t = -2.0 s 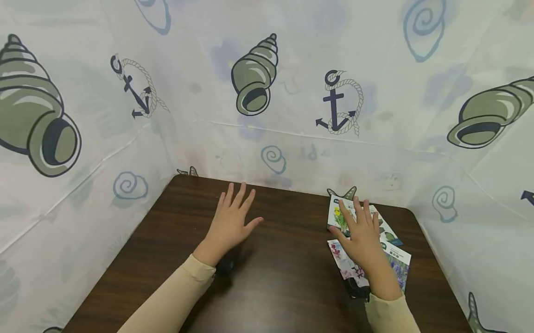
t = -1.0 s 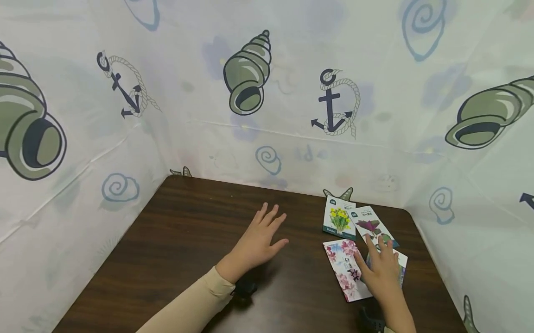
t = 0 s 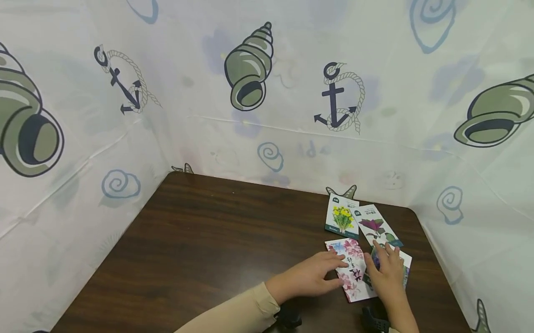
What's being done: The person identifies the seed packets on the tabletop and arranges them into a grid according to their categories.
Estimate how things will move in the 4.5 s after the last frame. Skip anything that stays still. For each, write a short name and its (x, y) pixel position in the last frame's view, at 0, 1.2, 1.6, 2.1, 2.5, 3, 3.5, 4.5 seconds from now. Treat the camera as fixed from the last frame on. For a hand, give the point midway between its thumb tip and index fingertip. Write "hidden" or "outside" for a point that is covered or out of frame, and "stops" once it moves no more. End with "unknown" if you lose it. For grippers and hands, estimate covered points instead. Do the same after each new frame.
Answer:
pink blossom seed packet: (350, 269) (349, 270) (337, 273) (321, 267) (314, 263) (300, 252) (292, 241) (278, 225)
left hand: (338, 272) (343, 283) (331, 285) (316, 281) (311, 276) (301, 262) (294, 251) (280, 232)

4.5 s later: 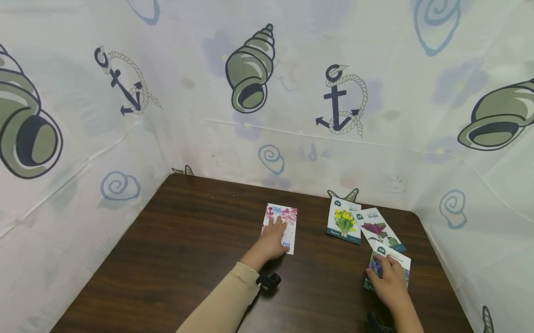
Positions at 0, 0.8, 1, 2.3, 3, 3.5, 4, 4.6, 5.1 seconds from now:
pink blossom seed packet: (279, 228) (265, 217) (263, 214) (252, 208) stops
lavender seed packet: (387, 270) (387, 270) (387, 270) (387, 270) (387, 275) (388, 280) (387, 281) (377, 283) (368, 283)
left hand: (281, 235) (267, 223) (265, 220) (256, 212) stops
right hand: (364, 261) (363, 262) (363, 262) (363, 262) (363, 266) (364, 272) (363, 273) (352, 277) (342, 277)

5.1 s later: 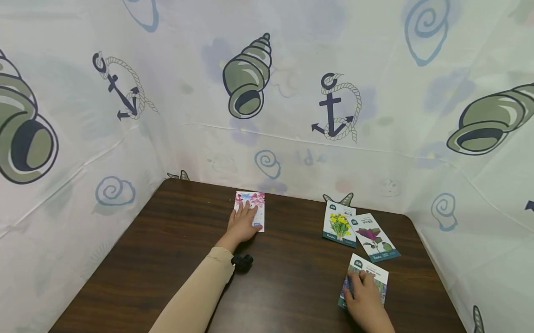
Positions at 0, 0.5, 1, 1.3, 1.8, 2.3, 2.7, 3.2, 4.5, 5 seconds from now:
lavender seed packet: (364, 285) (341, 284) (327, 281) (317, 278) (301, 265) (293, 250) (291, 246) (294, 244) (292, 236) (294, 229)
right hand: (338, 280) (317, 280) (303, 279) (293, 275) (280, 265) (277, 250) (280, 246) (284, 250) (284, 245) (285, 242)

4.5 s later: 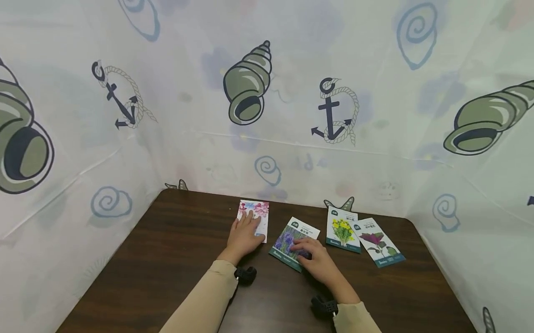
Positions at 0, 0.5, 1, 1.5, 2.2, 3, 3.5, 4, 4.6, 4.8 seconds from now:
lavender seed packet: (295, 243) (296, 236) (294, 231) stops
right hand: (286, 252) (287, 250) (287, 247) (285, 247) (282, 246) (301, 234) (345, 223) (366, 224) (356, 229) (356, 232)

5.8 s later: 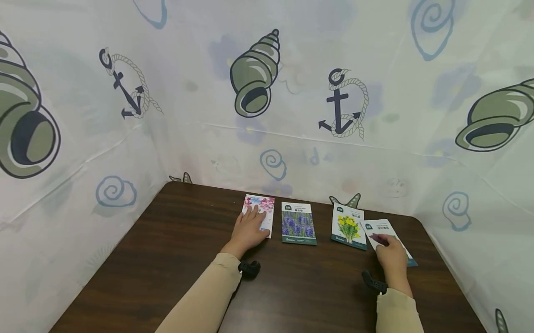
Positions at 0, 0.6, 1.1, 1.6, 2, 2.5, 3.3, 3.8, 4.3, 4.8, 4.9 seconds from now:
purple leaf seed packet: (389, 243) (390, 250) (390, 257) (386, 268) (382, 276) (372, 279) (340, 277) (324, 279) (307, 278) (296, 271) (293, 271)
right hand: (373, 241) (376, 248) (377, 255) (373, 265) (372, 275) (359, 275) (329, 274) (311, 275) (296, 274) (284, 269) (281, 269)

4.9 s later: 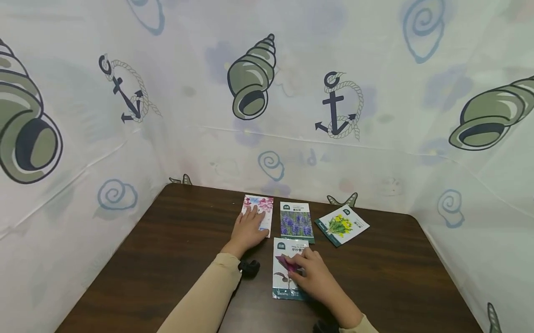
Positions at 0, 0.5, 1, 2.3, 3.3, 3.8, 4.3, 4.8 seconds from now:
purple leaf seed packet: (291, 269) (277, 271) (269, 275) (253, 277) stops
right hand: (279, 267) (266, 269) (263, 277) (252, 289) (304, 235) (322, 226) (333, 223) (335, 219)

